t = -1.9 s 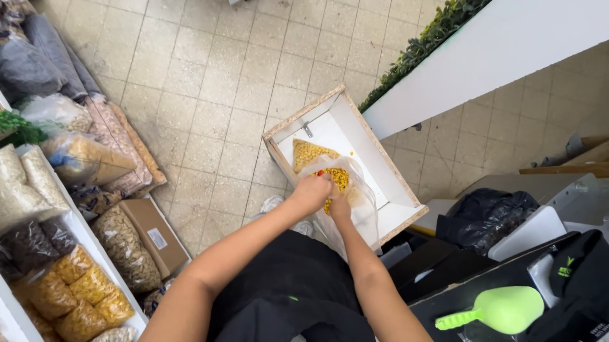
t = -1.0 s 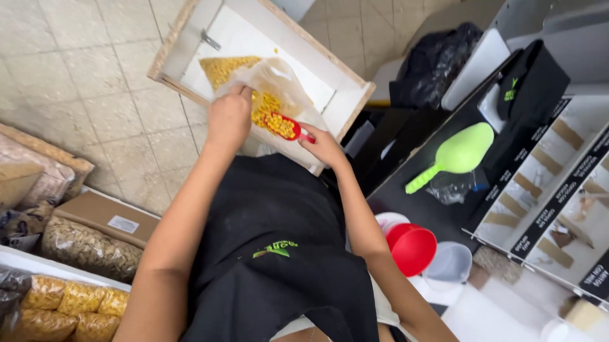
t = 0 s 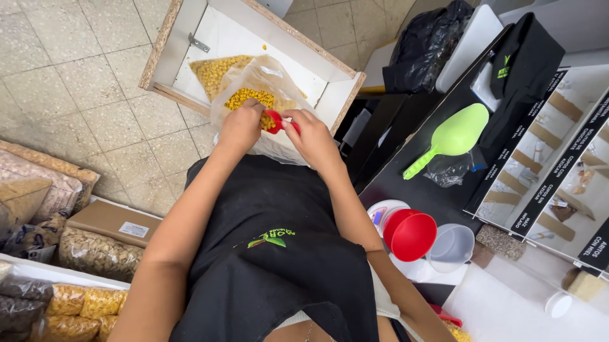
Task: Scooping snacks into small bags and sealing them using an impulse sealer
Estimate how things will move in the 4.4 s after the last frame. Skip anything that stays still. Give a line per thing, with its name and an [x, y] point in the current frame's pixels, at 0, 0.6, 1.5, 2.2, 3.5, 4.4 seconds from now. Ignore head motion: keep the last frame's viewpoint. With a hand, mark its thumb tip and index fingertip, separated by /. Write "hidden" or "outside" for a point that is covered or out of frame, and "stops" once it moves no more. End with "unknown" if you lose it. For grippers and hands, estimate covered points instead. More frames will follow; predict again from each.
small red scoop: [275, 122] [292, 120] [260, 122] [276, 107] [277, 122] [270, 118]
small clear bag of corn snacks: [264, 122] [263, 117] [243, 110] [257, 117] [264, 117] [243, 118]
left hand: [255, 122]/[263, 111] [243, 123]/[250, 112] [237, 137]/[246, 131] [241, 132]/[248, 125] [253, 118]/[260, 104] [234, 127]/[241, 111]
right hand: [284, 123]/[280, 116] [309, 122]/[304, 122] [257, 121]/[250, 111] [287, 114]/[279, 104] [288, 135]/[288, 124] [275, 125]/[274, 120]

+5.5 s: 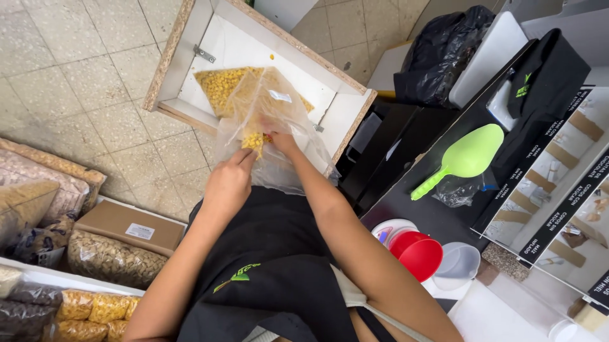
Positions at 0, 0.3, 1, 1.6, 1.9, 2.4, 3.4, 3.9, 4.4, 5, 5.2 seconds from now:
small red scoop: [266, 139] [279, 134] [291, 141] [289, 145] [290, 146] [309, 151] [291, 145] [284, 142] stops
small clear bag of corn snacks: [252, 142] [256, 146] hidden hidden [277, 135] [278, 133] [272, 162] [323, 185] [361, 225] [383, 252] [391, 252]
left hand: [245, 172]/[255, 154] [246, 163]/[256, 147] [268, 144]/[274, 135] [271, 144]/[276, 134] [272, 148]/[278, 133] [260, 147]/[265, 137] [266, 169]/[281, 165] [322, 236]/[360, 190] [395, 294]/[430, 265] [419, 325]/[453, 301] [429, 330]/[463, 305]
right hand: [268, 129]/[269, 127] [290, 132]/[286, 138] [312, 162]/[306, 158] [297, 172]/[299, 162] [293, 171]/[299, 164] [318, 171]/[320, 166] [249, 176]/[270, 128] [288, 198]/[310, 172] [337, 259]/[360, 241] [373, 293]/[377, 284] [385, 306]/[380, 300]

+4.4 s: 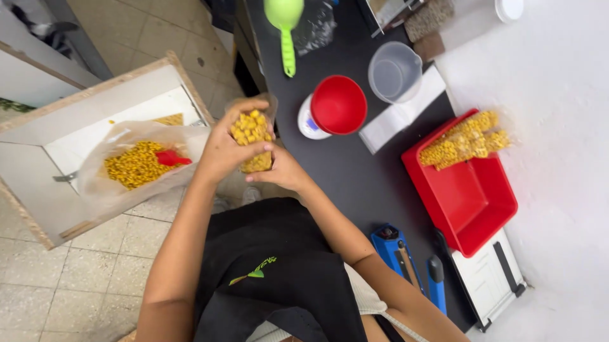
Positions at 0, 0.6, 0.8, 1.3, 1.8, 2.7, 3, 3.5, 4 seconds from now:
small clear bag of corn snacks: [253, 138] [308, 133] [313, 126] [327, 122] [328, 118] [348, 94] [346, 92] [340, 91] [340, 91]
left hand: [270, 148]/[258, 97] [342, 144]/[340, 97] [353, 137]/[350, 90] [366, 137]/[369, 91] [368, 125]/[370, 81] [368, 87]/[370, 63] [361, 70]/[365, 52] [308, 122]/[309, 100] [161, 203]/[156, 191]
right hand: [248, 179]/[246, 148] [314, 166]/[311, 157] [337, 163]/[329, 164] [333, 158]/[341, 158] [332, 151]/[339, 151] [336, 166]/[335, 173] [337, 165]/[335, 172] [342, 168]/[337, 176] [306, 166]/[299, 175]

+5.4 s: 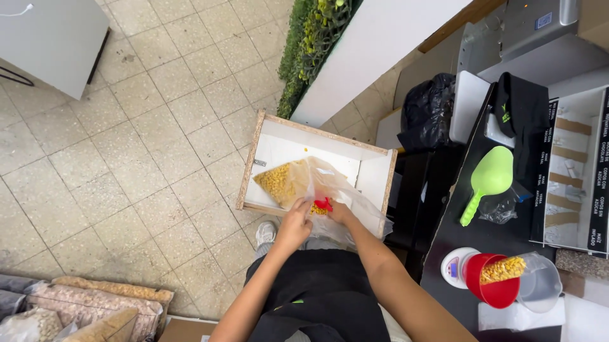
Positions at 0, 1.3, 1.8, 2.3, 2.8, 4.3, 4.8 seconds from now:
small red scoop: [323, 205] [310, 198] [317, 204] [319, 204] [320, 206] [323, 204] [323, 202]
left hand: [308, 222]/[315, 199] [304, 227]/[313, 200] [302, 224]/[308, 196] [300, 212]/[302, 195] [290, 208]/[295, 196] [296, 212]/[301, 200] [299, 215]/[305, 203]
right hand: [324, 212]/[327, 200] [315, 201]/[313, 197] [326, 216]/[327, 208] [329, 217]/[328, 210] [328, 217]/[329, 209] stops

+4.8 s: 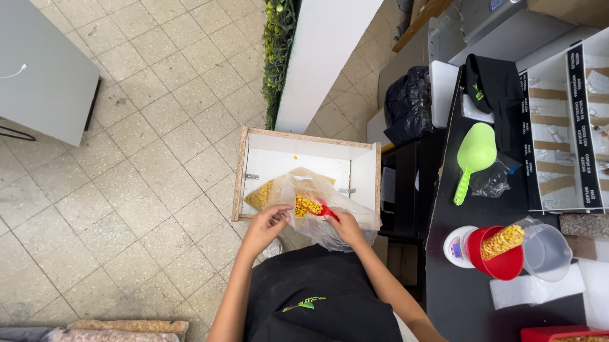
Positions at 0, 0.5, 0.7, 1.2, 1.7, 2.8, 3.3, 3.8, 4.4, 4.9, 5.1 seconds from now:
left hand: [288, 220]/[292, 207] [298, 218]/[302, 212] stops

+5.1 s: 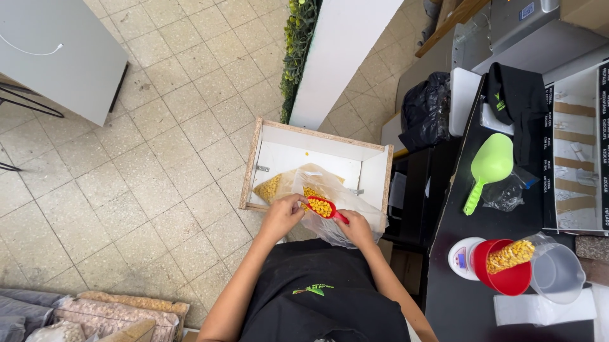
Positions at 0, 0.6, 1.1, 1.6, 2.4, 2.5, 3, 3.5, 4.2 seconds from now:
small red scoop: [323, 208] [324, 208] [329, 209] [344, 211] [507, 279] [527, 282] [589, 283] [597, 284] [586, 294]
small clear bag of corn snacks: [513, 255] [513, 255] [513, 255] [513, 255] [513, 255] [513, 255] [511, 253] [507, 261] [518, 273]
large clear bulk bag of corn snacks: [312, 196] [311, 196] [311, 196] [312, 199] [325, 199] stops
left hand: [302, 212]/[309, 206] [303, 212]/[307, 208] [302, 212]/[306, 208] [307, 216]/[308, 206] [394, 240]/[400, 233] [439, 247]/[443, 239] [548, 232]/[534, 238] [532, 250]/[536, 252] [539, 270]/[550, 269]
right hand: [333, 219]/[335, 211] [335, 220]/[337, 212] [342, 222]/[342, 214] [357, 226]/[358, 216] [514, 304]/[523, 297] [535, 309]/[544, 304] [602, 308]/[604, 303] outside [607, 317]/outside

